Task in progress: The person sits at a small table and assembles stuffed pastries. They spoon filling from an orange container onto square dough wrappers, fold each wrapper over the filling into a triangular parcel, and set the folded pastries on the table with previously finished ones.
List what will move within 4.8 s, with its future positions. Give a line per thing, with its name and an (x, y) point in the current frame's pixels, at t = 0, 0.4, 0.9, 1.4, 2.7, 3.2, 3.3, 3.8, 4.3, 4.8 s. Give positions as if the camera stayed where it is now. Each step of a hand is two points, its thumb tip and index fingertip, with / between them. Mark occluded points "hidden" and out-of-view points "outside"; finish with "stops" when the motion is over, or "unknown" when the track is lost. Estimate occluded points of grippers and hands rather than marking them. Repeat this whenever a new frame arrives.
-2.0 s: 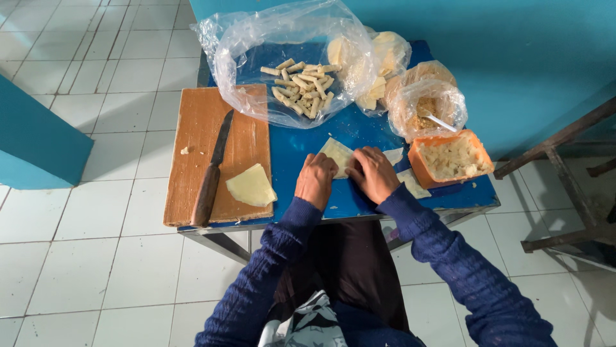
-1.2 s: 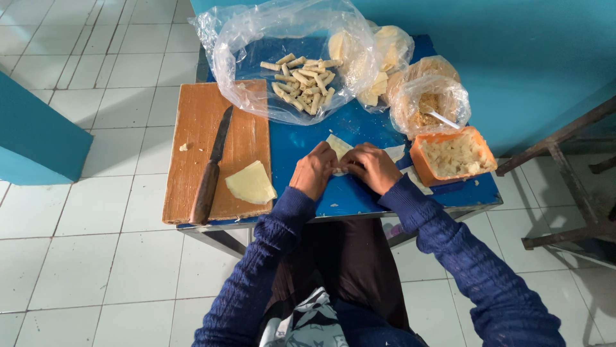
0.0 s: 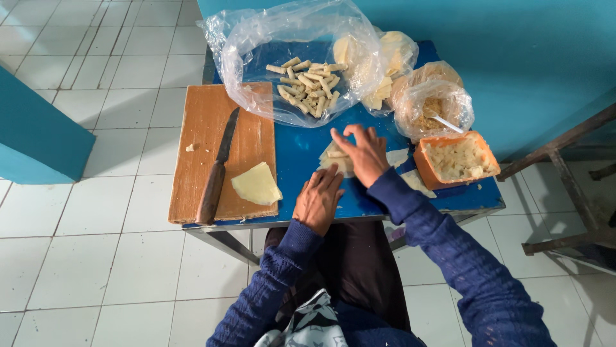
white plastic spoon: (446, 123) (446, 123) (440, 119) (440, 121) (352, 161) (375, 145) (402, 130) (448, 120) stops
left hand: (341, 191)/(341, 173) (350, 195)/(350, 175) (352, 199)/(352, 179) (348, 196)/(348, 181) (326, 169)/(322, 166) (331, 170)/(328, 158) (332, 171)/(330, 158) (337, 179)/(332, 161) stops
right hand: (359, 150)/(331, 131) (343, 144)/(333, 119) (440, 107)/(444, 109) (442, 112)/(439, 110) (366, 160)/(362, 159) (390, 148)/(386, 145) (421, 135)/(416, 129) (373, 170)/(372, 162) (362, 170)/(367, 164) (359, 167)/(354, 160)

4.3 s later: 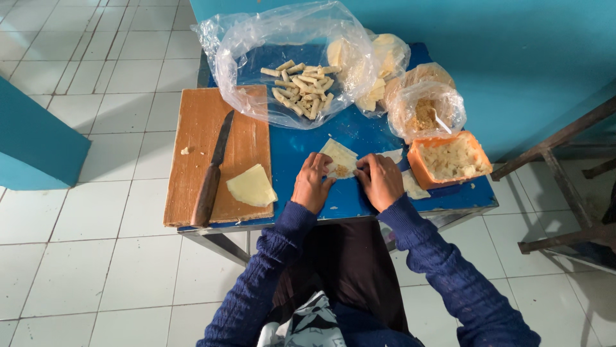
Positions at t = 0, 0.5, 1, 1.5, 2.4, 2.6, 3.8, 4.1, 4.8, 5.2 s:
thin dough wrapper: (340, 164) (338, 162) (336, 162) (336, 157) (335, 161) (334, 161) (336, 153) (339, 148) hidden hidden
left hand: (334, 181)/(329, 162) (335, 181)/(331, 163) (336, 182)/(333, 166) (328, 160)/(330, 157) (329, 161)/(329, 158) (329, 165)/(328, 157) (333, 183)/(330, 162) (329, 181)/(334, 166) (341, 185)/(331, 160) (357, 205)/(341, 159)
right hand: (358, 171)/(362, 165) (354, 168)/(350, 161) (348, 167)/(350, 165) (341, 161)/(338, 157) (338, 166)/(339, 158) (336, 165)/(340, 158) (346, 156)/(334, 143) (340, 150)/(334, 135) (379, 246)/(380, 251) (368, 268)/(369, 273)

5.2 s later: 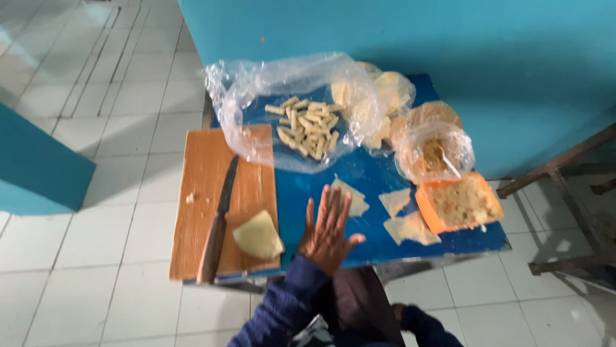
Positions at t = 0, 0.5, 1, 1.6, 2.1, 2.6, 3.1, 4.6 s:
white plastic spoon: (449, 163) (449, 163) (449, 163) (446, 157) (441, 163) (382, 182) (352, 203) (449, 161)
left hand: (364, 240)/(347, 194) (357, 256)/(357, 227) (332, 219)/(323, 191) (331, 212)/(320, 190) (328, 207)/(318, 196) (328, 208)/(325, 199) (328, 203)/(326, 196) (329, 197)/(330, 188)
right hand: (376, 298)/(376, 303) (386, 275)/(386, 280) (441, 291)/(442, 294) (450, 158)/(448, 154) (455, 162)/(446, 160) (403, 185)/(393, 181) (373, 207)/(368, 202) (364, 197)/(369, 196)

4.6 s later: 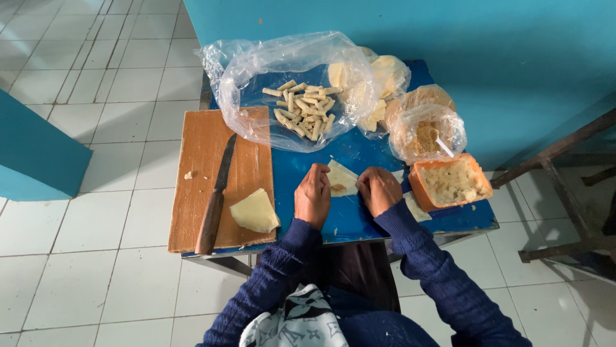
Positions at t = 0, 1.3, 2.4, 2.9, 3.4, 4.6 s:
thin dough wrapper: (341, 181) (339, 181) (338, 186) (339, 204) (336, 205) (333, 191)
left hand: (325, 181)/(326, 171) (338, 202)/(335, 180) (335, 195)/(336, 190) (335, 209)/(333, 205) (333, 210)/(330, 206) (315, 182)/(314, 175)
right hand: (359, 182)/(364, 181) (350, 190)/(346, 184) (342, 190)/(344, 186) (343, 209)/(344, 205) (341, 209)/(341, 203) (348, 191)/(335, 184)

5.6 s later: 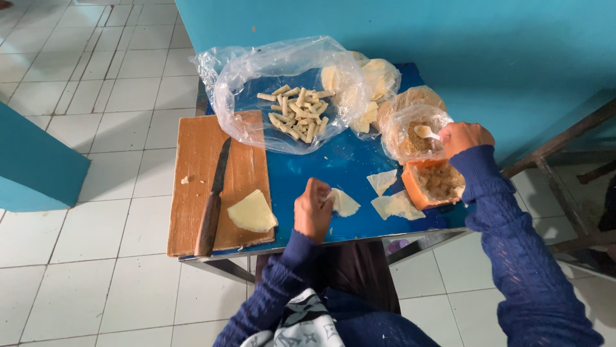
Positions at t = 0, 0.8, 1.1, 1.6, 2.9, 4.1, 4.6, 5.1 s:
white plastic spoon: (429, 133) (391, 159) (342, 200) (340, 211) (414, 142) stops
left hand: (331, 197)/(325, 189) (315, 213)/(309, 192) (315, 215)/(307, 192) (317, 213)/(310, 191) (326, 216)/(324, 202) (325, 206)/(326, 204) (329, 212)/(325, 209) (325, 204)/(324, 203)
right hand: (441, 135)/(438, 135) (417, 165)/(410, 158) (365, 201)/(360, 197) (371, 217)/(357, 208) (354, 207)/(357, 206) (342, 204)/(337, 201) (334, 215)/(337, 208) (336, 207)/(339, 202)

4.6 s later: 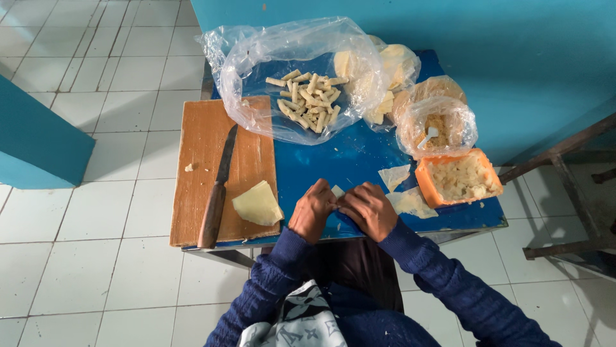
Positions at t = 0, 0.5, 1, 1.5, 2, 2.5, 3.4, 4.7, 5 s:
thin dough wrapper: (338, 197) (339, 194) (338, 194) (337, 188) (331, 180) hidden hidden hidden hidden
stack of dough wrappers: (257, 204) (257, 204) (257, 204) (257, 204) (266, 203) (286, 193) (332, 193) (330, 198) (331, 207)
left hand: (336, 204)/(332, 201) (332, 195)/(331, 195) (331, 196)/(331, 193) (328, 189)/(331, 184) (258, 204)/(248, 184) (284, 193)/(279, 187) (333, 196)/(328, 192) (322, 201)/(325, 200) (331, 203)/(327, 203)
right hand: (341, 208)/(344, 200) (343, 199)/(346, 194) (344, 198)/(344, 191) (351, 199)/(339, 185) (347, 184)/(335, 174) (333, 170)/(327, 163) (343, 198)/(342, 194) (338, 203)/(340, 195) (354, 196)/(350, 195)

